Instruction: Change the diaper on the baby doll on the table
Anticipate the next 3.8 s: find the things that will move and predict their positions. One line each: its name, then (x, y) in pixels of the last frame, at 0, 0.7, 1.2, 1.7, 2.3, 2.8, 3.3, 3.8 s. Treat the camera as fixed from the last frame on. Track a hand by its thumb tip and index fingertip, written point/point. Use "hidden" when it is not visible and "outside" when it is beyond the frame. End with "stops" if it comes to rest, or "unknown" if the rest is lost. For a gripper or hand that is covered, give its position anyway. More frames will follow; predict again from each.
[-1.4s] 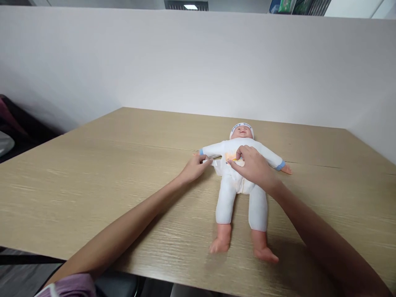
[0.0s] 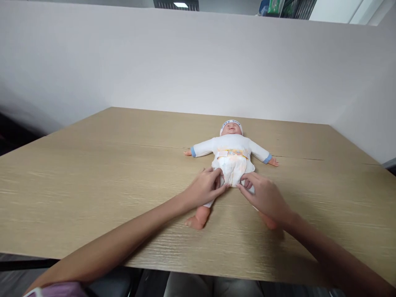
baby doll in white outfit: (233, 165) (233, 165) (233, 165) (233, 165) (231, 167) (251, 203) hidden outside
white diaper with orange print: (233, 168) (233, 168) (233, 168) (232, 170) (231, 168) (256, 203) outside outside
left hand: (230, 186)/(221, 185) (229, 183)/(224, 184) (228, 182)/(221, 180) (230, 179)/(225, 180) (211, 151)/(206, 139) (215, 175)/(204, 166) unknown
right hand: (239, 186)/(242, 188) (234, 194)/(233, 187) (238, 185)/(242, 179) (240, 183)/(240, 185) (255, 153)/(257, 144) (265, 170)/(259, 159) outside outside

